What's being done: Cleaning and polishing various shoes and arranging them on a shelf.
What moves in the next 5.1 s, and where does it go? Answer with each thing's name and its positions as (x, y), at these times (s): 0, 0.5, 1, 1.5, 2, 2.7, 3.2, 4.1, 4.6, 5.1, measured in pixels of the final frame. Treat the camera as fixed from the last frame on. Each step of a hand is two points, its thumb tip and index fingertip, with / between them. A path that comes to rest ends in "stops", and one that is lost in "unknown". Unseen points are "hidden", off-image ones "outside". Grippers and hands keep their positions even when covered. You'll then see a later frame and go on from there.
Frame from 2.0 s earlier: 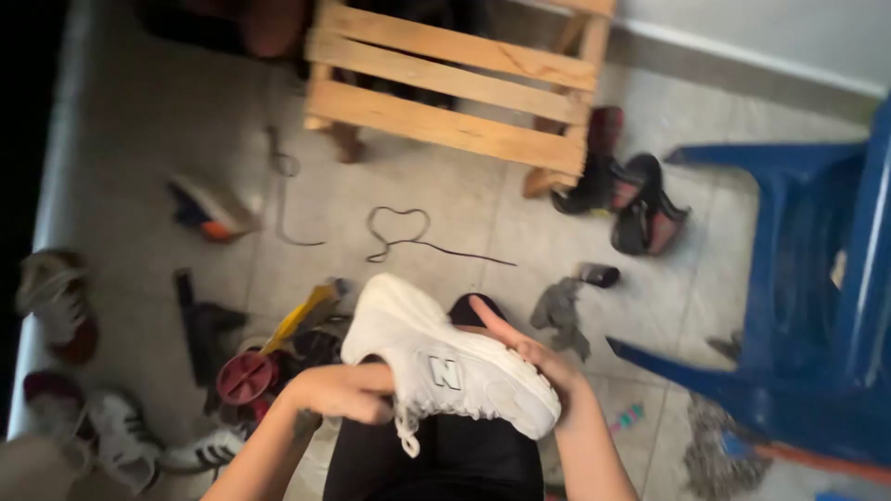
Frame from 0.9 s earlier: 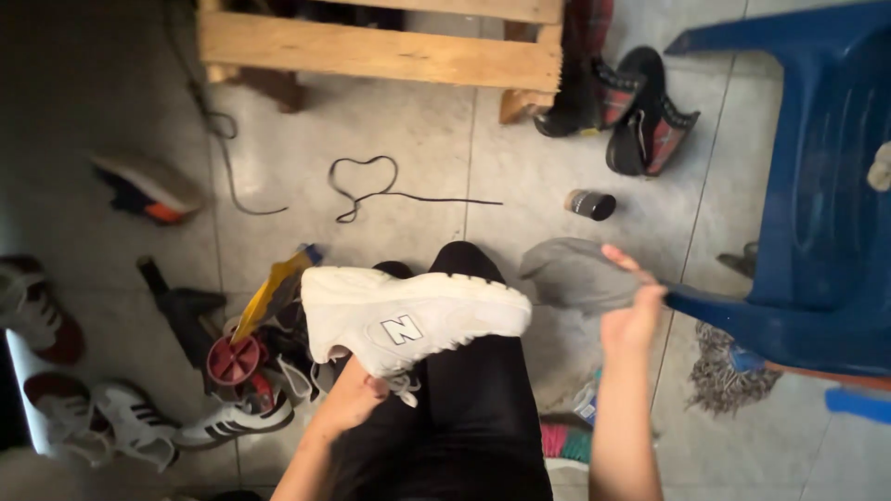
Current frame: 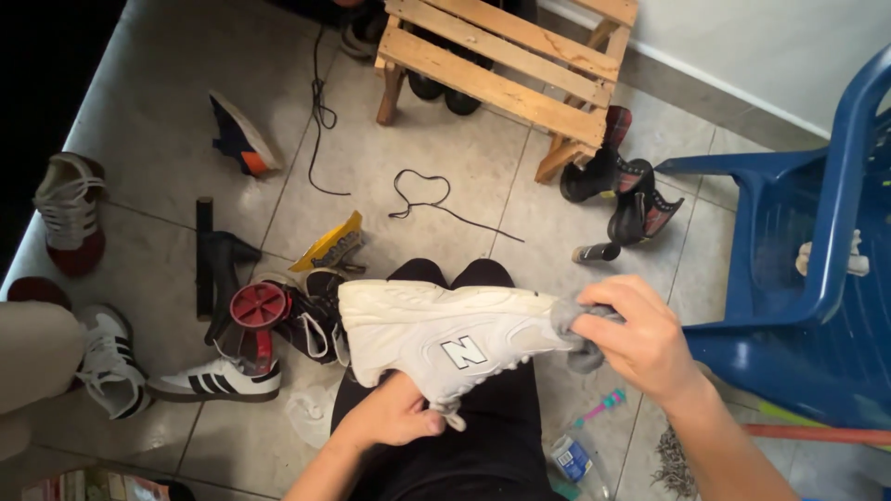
white New Balance sneaker: (448, 334) (447, 341) (440, 330) (471, 256) (470, 111) outside outside outside outside (464, 17)
gray cleaning cloth: (578, 331) (552, 311) (524, 295) (603, 195) outside outside outside outside (502, 88) hidden
left hand: (441, 421)/(466, 376) (459, 437)/(481, 382) (455, 413)/(473, 364) (331, 265)/(421, 264) (433, 202)/(475, 166) (488, 130)/(509, 64) outside outside outside outside/(460, 16)
right hand: (589, 334)/(580, 320) (557, 327)/(551, 316) (542, 304)/(532, 295) (616, 205)/(627, 198) outside outside outside outside (500, 65)/(508, 56) (554, 112)/(560, 108)

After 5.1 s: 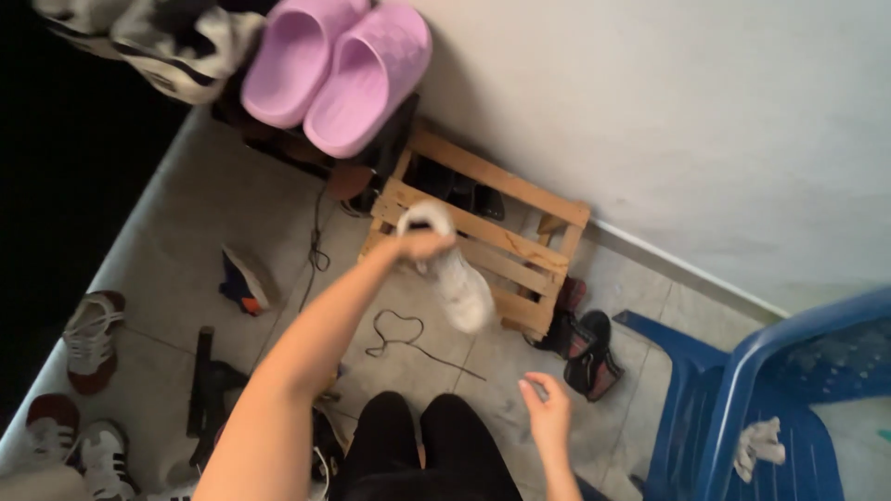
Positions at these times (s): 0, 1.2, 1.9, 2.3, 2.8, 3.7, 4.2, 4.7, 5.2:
white New Balance sneaker: (452, 274) (408, 190) stops
gray cleaning cloth: hidden (501, 406) outside outside outside outside outside outside outside
left hand: (457, 241)/(452, 250) (490, 411)/(485, 406) outside outside outside outside unknown
right hand: (522, 382)/(528, 375) (508, 385)/(510, 369) outside outside outside outside outside outside outside

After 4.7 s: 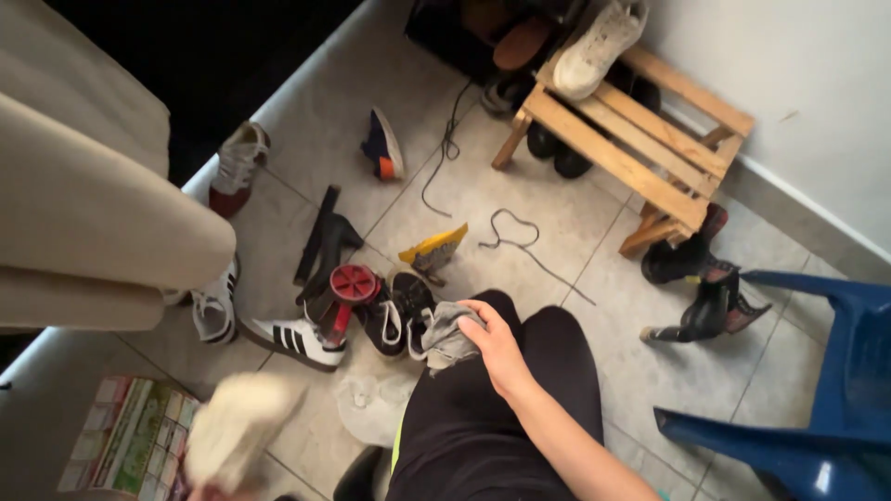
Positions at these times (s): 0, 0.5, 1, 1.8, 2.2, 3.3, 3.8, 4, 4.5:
gray cleaning cloth: (448, 335) (570, 177) (594, 214) (664, 243) (608, 222) (594, 221) (565, 227) (538, 224) (560, 209)
white New Balance sneaker: (239, 429) (468, 218) (493, 259) (485, 297) (472, 315) (476, 313) (527, 286) (542, 276) (519, 254)
left hand: (229, 463)/(242, 446) (408, 235)/(429, 205) (452, 225)/(484, 225) (489, 298)/(502, 267) (505, 333)/(514, 274) (526, 308)/(527, 270) (555, 266)/(558, 239) (563, 255)/(568, 236) (546, 230)/(547, 204)
right hand: (462, 323)/(454, 311) (568, 189)/(573, 166) (563, 256)/(594, 214) (653, 260)/(669, 223) (618, 239)/(609, 204) (601, 239)/(594, 206) (560, 237)/(568, 203) (535, 234)/(533, 194) (543, 213)/(554, 183)

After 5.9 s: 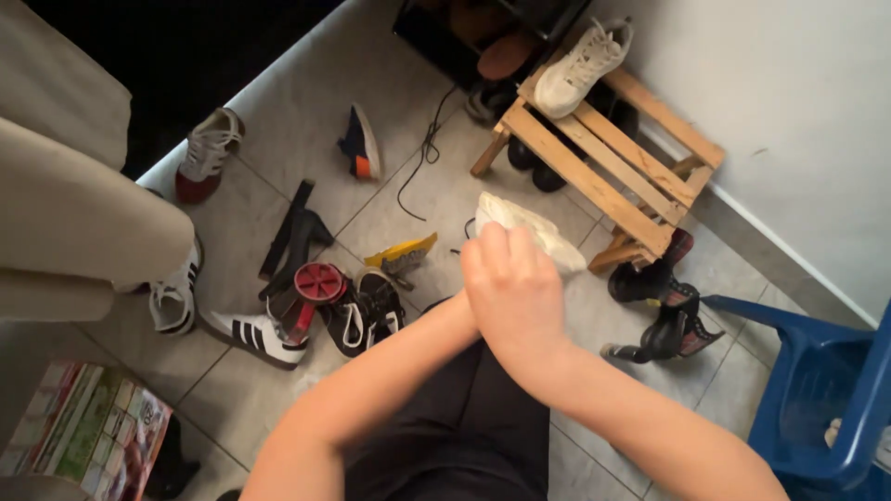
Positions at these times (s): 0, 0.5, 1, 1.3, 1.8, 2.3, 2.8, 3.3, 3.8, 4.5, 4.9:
gray cleaning cloth: hidden (570, 289) (666, 315) (608, 296) (580, 277) (606, 251) (570, 322) (545, 285) (555, 198) (631, 246) (653, 259)
white New Balance sneaker: (529, 232) (523, 242) (501, 200) (477, 242) (494, 270) (480, 268) (478, 276) (461, 252) (453, 182) (413, 170) (604, 144)
left hand: (538, 244)/(540, 251) (564, 258)/(565, 237) (465, 223)/(477, 201) (432, 242)/(468, 223) (455, 265)/(496, 252) (444, 263)/(484, 245) (495, 291)/(491, 250) (488, 268)/(487, 236) (537, 206)/(512, 176) (552, 221)/(551, 225) (620, 153)/(614, 169)
right hand: (486, 269)/(488, 264) (563, 288)/(562, 276) (713, 300)/(732, 280) (657, 310)/(686, 262) (556, 284)/(578, 264) (584, 233)/(613, 222) (556, 284)/(574, 292) (548, 258)/(567, 267) (573, 225)/(606, 198) (590, 157)/(577, 152) (681, 247)/(679, 251)

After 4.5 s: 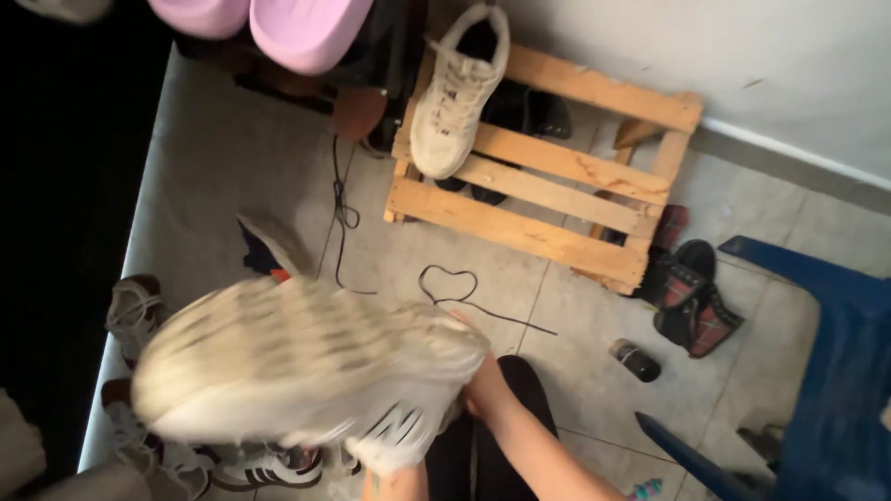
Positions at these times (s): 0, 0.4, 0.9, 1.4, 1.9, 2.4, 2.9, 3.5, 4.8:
gray cleaning cloth: (544, 397) (587, 334) (584, 333) (448, 330) (437, 328) (444, 293) (383, 291) (370, 298) (339, 401)
white New Balance sneaker: (313, 373) (485, 219) (539, 263) (539, 263) (549, 309) (574, 320) (491, 108) (474, 98) (492, 51)
left hand: (472, 332)/(477, 324) (502, 241)/(506, 251) (532, 191)/(525, 193) (462, 339)/(455, 338) (448, 337)/(443, 337) (454, 301)/(451, 295) (387, 301)/(388, 294) (375, 304)/(379, 298) (336, 473)/(323, 477)
right hand: (459, 327)/(446, 314) (611, 311)/(614, 302) (609, 308)/(604, 301) (497, 331)/(490, 329) (528, 337)/(537, 340) (598, 355)/(606, 335) (482, 95)/(487, 81) (462, 75)/(461, 54) (388, 375)/(387, 377)

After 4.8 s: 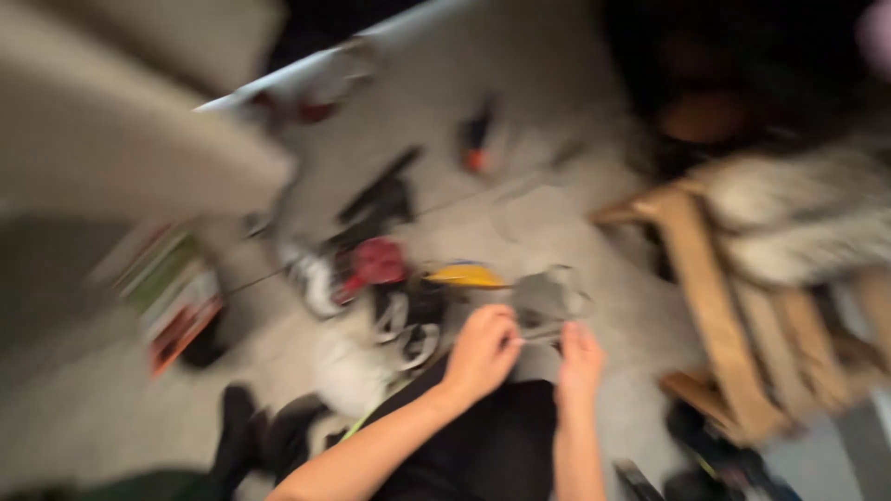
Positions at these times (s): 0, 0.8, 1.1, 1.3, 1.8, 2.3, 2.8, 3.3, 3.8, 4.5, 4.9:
gray cleaning cloth: (544, 302) (351, 367) (405, 372) (435, 398) (469, 404) (479, 411) (649, 399) outside outside outside outside
white Adidas sneaker with black stripes: (312, 278) (312, 278) (312, 278) (312, 278) (279, 263) (388, 315) (629, 342) (816, 313) outside outside outside
left hand: (519, 341)/(511, 333) (339, 399)/(348, 366) (308, 343)/(316, 335) (320, 303)/(321, 300) (295, 295)/(294, 288) (335, 299)/(357, 286) (639, 316)/(664, 327) outside outside outside outside
right hand: (573, 325)/(561, 323) (350, 388)/(359, 340) (403, 374)/(424, 350) (436, 397)/(452, 376) (472, 403)/(493, 382) (487, 422)/(516, 388) (637, 406)/(673, 398) outside outside outside outside

